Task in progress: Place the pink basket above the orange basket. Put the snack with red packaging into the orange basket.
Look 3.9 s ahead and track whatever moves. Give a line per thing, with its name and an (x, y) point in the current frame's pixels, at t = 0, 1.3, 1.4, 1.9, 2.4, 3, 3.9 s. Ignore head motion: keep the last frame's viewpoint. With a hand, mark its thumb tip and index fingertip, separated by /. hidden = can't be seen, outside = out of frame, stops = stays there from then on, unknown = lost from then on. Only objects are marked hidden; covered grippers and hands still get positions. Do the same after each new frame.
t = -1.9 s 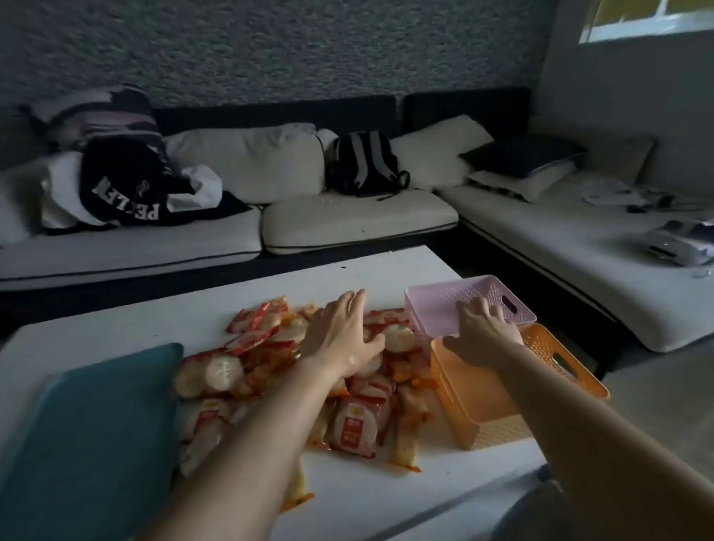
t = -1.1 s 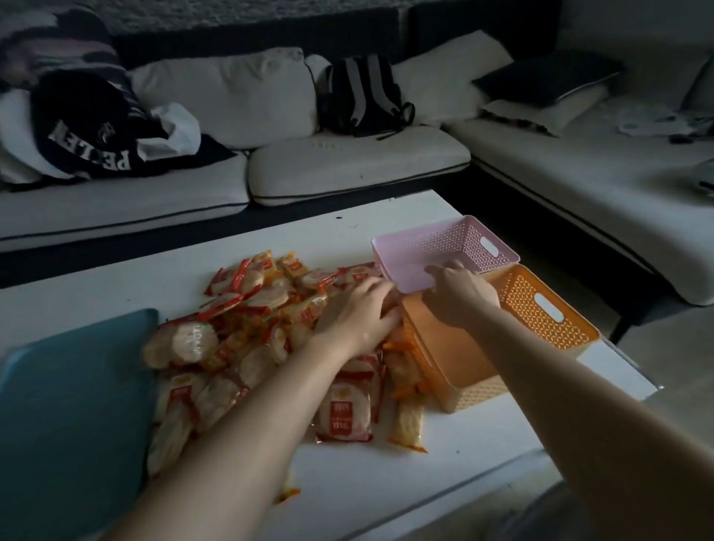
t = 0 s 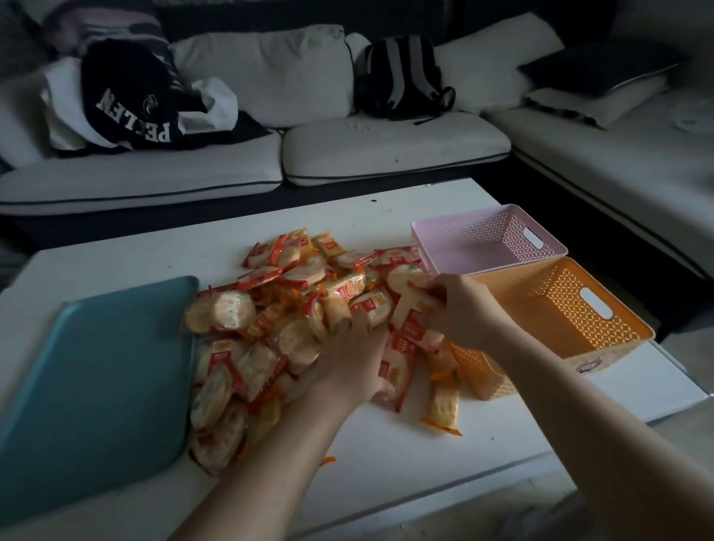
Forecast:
bunch of red-wrapped rice crackers: (393, 366) (285, 331) (268, 316) (269, 308) (291, 302) (479, 250) (466, 343)
bunch of red-wrapped rice crackers: (417, 316) (378, 333) (376, 345) (352, 294) (346, 302) (571, 254) (515, 361)
left hand: (395, 383)/(381, 339) (304, 329)/(271, 313) (291, 311)/(258, 298) (276, 301)/(280, 305) (292, 297)/(309, 298) (472, 248)/(463, 248) (430, 331)/(434, 308)
right hand: (427, 313)/(424, 301) (370, 336)/(380, 316) (370, 358)/(374, 330) (350, 287)/(358, 287) (345, 295)/(336, 308) (564, 243)/(563, 241) (465, 342)/(481, 329)

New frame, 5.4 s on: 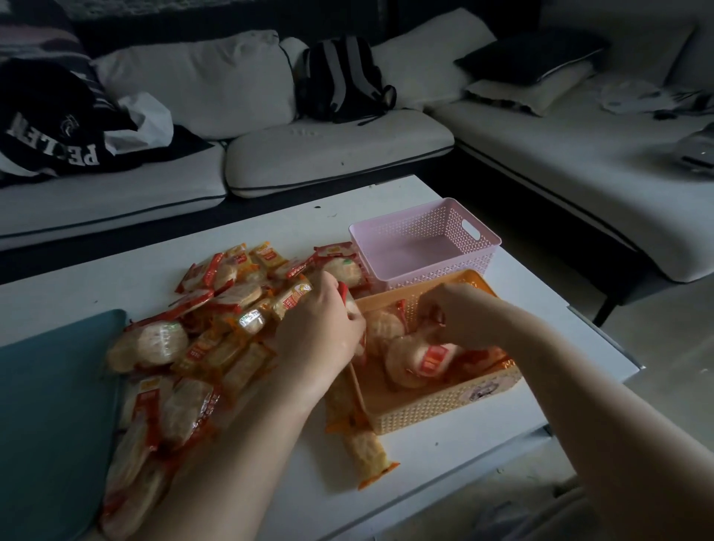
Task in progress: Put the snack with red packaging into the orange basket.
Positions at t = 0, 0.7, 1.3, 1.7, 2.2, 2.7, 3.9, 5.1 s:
bunch of red-wrapped rice crackers: (377, 337) (377, 339) (378, 344) (376, 347) (373, 334) (369, 350) (384, 349) (393, 344)
bunch of red-wrapped rice crackers: (446, 359) (474, 341) (474, 341) (474, 341) (474, 341) (436, 338) (439, 350) (444, 341)
left hand: (354, 302)/(337, 286) (346, 308)/(353, 321) (369, 334)/(362, 314) (360, 333)/(358, 312) (365, 348)/(360, 298) (369, 352)/(377, 324) (402, 343)/(378, 319) (404, 349)/(387, 315)
right hand: (425, 333)/(421, 320) (401, 312)/(369, 307) (394, 318)/(389, 303) (404, 336)/(398, 314) (376, 340)/(387, 326) (401, 377)/(405, 372) (434, 341)/(429, 317) (448, 331)/(430, 323)

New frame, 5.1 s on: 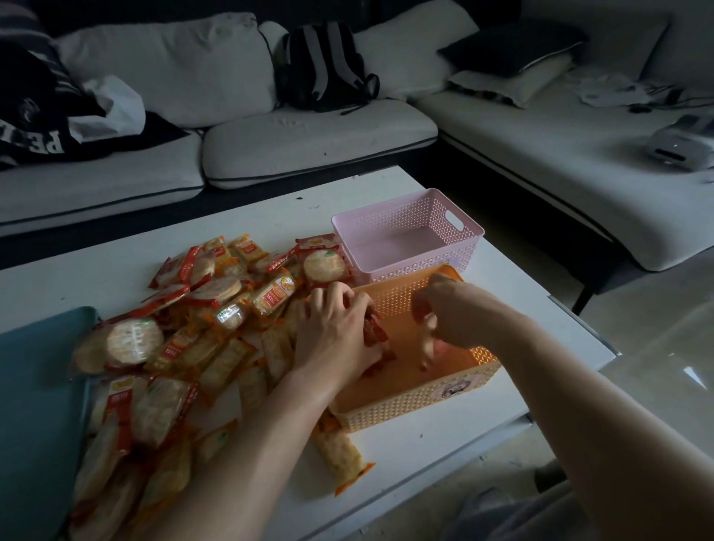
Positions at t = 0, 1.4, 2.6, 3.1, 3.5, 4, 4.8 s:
bunch of red-wrapped rice crackers: (377, 337) (352, 343) stops
bunch of red-wrapped rice crackers: (428, 332) (379, 319) stops
bunch of red-wrapped rice crackers: (100, 457) (65, 470) outside outside (0, 367) (22, 350) (19, 324)
bunch of red-wrapped rice crackers: (106, 508) (106, 508) (99, 500) (102, 426) (107, 436) (136, 337) (173, 288)
left hand: (388, 342)/(370, 307) (79, 474)/(73, 438) outside/(3, 409) outside/(9, 403) (40, 354)/(47, 350) (52, 338)/(81, 335) (75, 303)/(106, 295)
right hand: (432, 322)/(414, 314) (141, 412)/(184, 362) (106, 496)/(106, 441) (97, 424)/(117, 377) (92, 442)/(118, 378) (130, 329)/(145, 323) (171, 284)/(174, 270)

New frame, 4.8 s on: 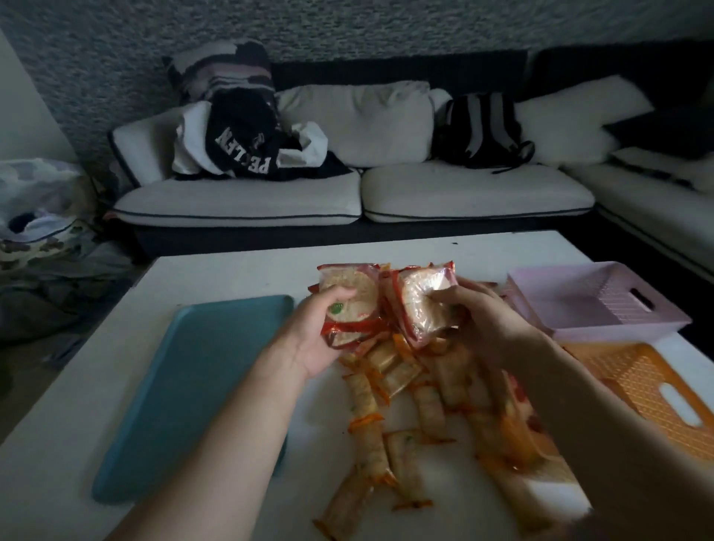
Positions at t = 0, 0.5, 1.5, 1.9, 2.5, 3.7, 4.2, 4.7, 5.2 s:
bunch of red-wrapped rice crackers: (351, 302) (640, 393) (609, 443) stops
bunch of red-wrapped rice crackers: (422, 301) (662, 402) (642, 434) (620, 418) (643, 425) (639, 434) (657, 396) (643, 408) (631, 420)
left hand: (356, 295)/(369, 294) (653, 368)/(597, 347) (564, 372)/(582, 379) (569, 367)/(588, 375) (592, 338)/(605, 323) (582, 342)/(609, 358) (585, 362)/(606, 372) (616, 376)/(636, 356) (632, 391)/(608, 361)
right hand: (431, 299)/(421, 287) (652, 365)/(648, 337) (601, 399)/(593, 401) (620, 390)/(609, 388) (639, 375)/(615, 354) (616, 385)/(635, 381) (677, 359)/(671, 348) (619, 390)/(644, 395) (634, 416)/(645, 422)

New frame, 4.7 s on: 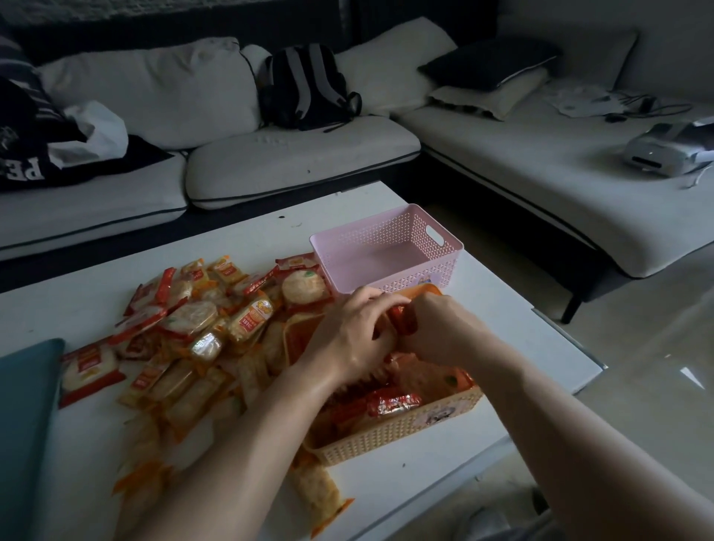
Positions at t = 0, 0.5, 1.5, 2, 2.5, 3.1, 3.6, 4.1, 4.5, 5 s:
bunch of red-wrapped rice crackers: (377, 408) (377, 408) (377, 408) (377, 408) (377, 408) (377, 408) (355, 409) (325, 383) (332, 360) (323, 411)
bunch of red-wrapped rice crackers: (418, 351) (416, 364) (425, 355) (422, 363) (433, 340) (414, 335) (391, 340) (387, 329) stops
left hand: (389, 329)/(407, 301) (406, 338)/(388, 313) (416, 358)/(403, 292) (417, 334)/(405, 314) (418, 341)/(407, 318) (399, 337)/(395, 311) (359, 408)/(360, 386) (309, 351)/(320, 343) (295, 343)/(319, 351) (306, 375)/(325, 395)
right hand: (398, 340)/(416, 339) (415, 361)/(425, 363) (408, 303)/(417, 311) (433, 347)/(420, 337) (445, 320)/(432, 313) (427, 332)/(403, 320) (415, 319)/(387, 315) (372, 397)/(356, 395) (406, 362)/(409, 373) (415, 338)/(406, 352)

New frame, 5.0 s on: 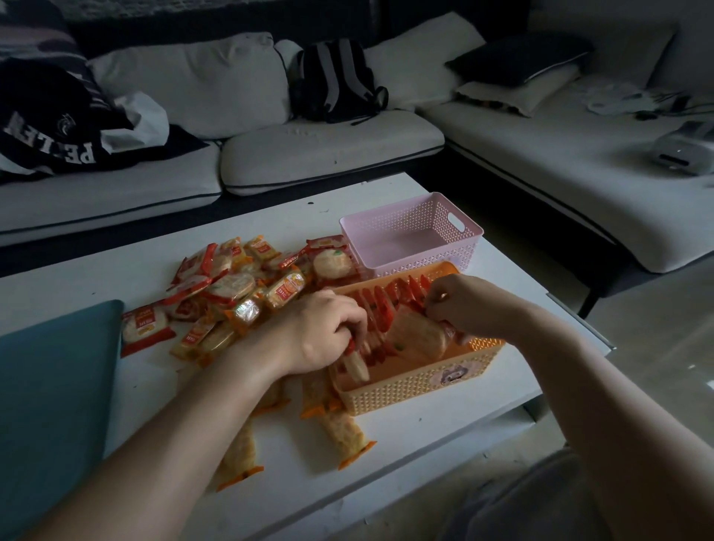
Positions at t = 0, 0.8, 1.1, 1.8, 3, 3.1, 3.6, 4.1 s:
red-wrapped rice cracker packets: (283, 262) (283, 262) (283, 262) (283, 262) (289, 254) (272, 239) (208, 235) (172, 267)
red-wrapped rice cracker packets: (332, 263) (332, 263) (332, 263) (332, 263) (318, 232) (319, 242) (311, 240) (301, 239)
left hand: (341, 328)/(357, 347) (347, 330)/(360, 332) (359, 335)/(353, 332) (331, 355)/(328, 356) (284, 272)/(291, 245) (278, 248)/(276, 247) (214, 231)/(212, 234) (179, 265)/(175, 262)
right hand: (436, 305)/(427, 318) (422, 286)/(413, 292) (396, 317)/(395, 325) (359, 314)/(360, 328) (322, 250)/(310, 217) (329, 254)/(317, 229) (311, 251)/(305, 220) (296, 226)/(303, 223)

